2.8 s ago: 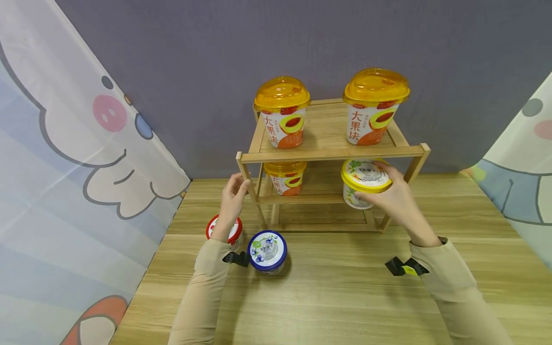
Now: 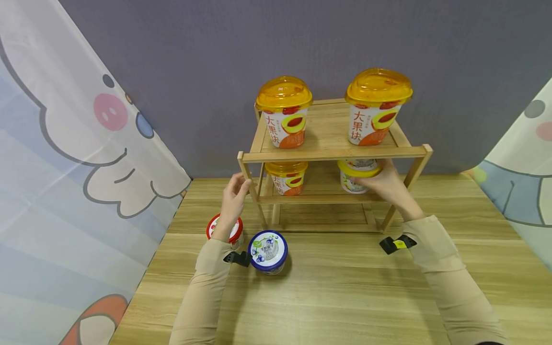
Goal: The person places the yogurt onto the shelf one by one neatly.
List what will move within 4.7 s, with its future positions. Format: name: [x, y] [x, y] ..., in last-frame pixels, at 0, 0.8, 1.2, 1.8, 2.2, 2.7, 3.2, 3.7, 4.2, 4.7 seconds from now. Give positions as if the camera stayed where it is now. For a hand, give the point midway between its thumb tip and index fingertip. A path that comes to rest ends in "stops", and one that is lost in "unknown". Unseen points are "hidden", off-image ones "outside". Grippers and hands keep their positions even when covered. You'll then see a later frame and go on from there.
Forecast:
left hand: [247, 178] [247, 178] [247, 178] [247, 178] [247, 178] [247, 178] [247, 178] [247, 178] [248, 178] [235, 182]
right hand: [362, 162] [372, 163] [384, 173] [418, 185] [439, 180] [435, 171] [427, 169] [421, 170] stops

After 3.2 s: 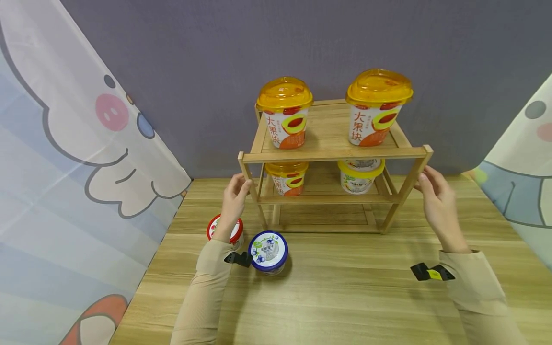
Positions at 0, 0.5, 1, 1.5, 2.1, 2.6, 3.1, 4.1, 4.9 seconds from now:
left hand: [247, 178] [247, 178] [248, 178] [235, 183] [248, 214] [260, 240] [266, 250] stops

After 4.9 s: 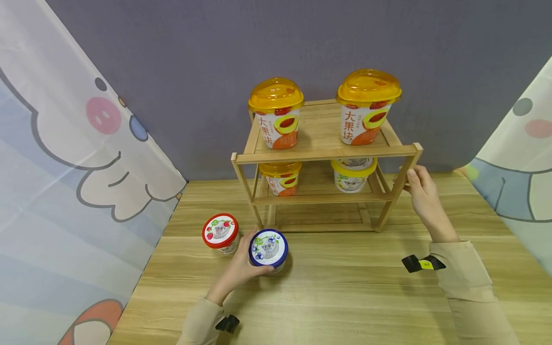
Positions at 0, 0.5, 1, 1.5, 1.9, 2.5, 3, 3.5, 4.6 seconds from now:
white yogurt cup with blue-rimmed lid: [269, 251] [270, 251] [270, 250] [274, 249] [285, 242] [303, 230] [319, 225] [334, 223] [345, 215]
left hand: [263, 253] [268, 259] [268, 258] [273, 256] [283, 248] [302, 235] [320, 229] [335, 227] [350, 211]

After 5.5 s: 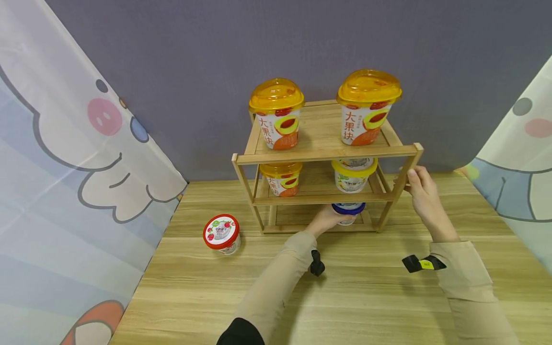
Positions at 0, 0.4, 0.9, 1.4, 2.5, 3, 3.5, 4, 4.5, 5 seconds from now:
left hand: [354, 211] [354, 212] [354, 212] [355, 211] [337, 212] [333, 225] [320, 238] [300, 250] [280, 253] [247, 249]

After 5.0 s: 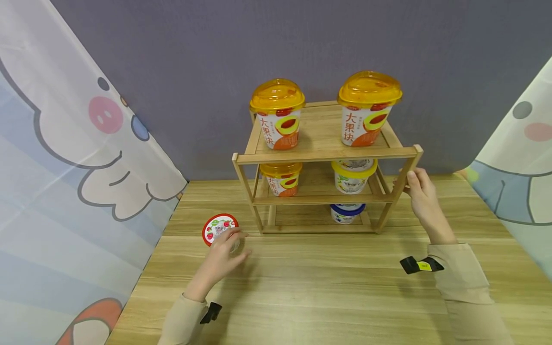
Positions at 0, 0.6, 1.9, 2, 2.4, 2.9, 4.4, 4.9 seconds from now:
left hand: [246, 248] [222, 239] [226, 236] [227, 236] [229, 235] [220, 238] [224, 235] [225, 234]

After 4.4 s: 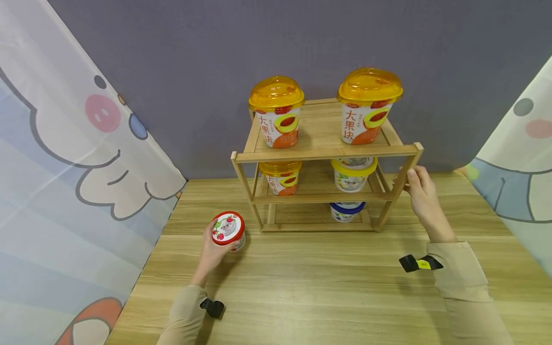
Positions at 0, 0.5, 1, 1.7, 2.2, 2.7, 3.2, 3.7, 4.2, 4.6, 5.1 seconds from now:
white yogurt cup with red-rimmed lid: [228, 230] [229, 230] [229, 229] [236, 232] [252, 234] [270, 231] [282, 226] [286, 221] [288, 215] stops
left hand: [224, 234] [224, 233] [224, 232] [232, 237] [251, 239] [270, 236] [282, 228] [285, 221] [290, 215] [291, 209] [290, 207]

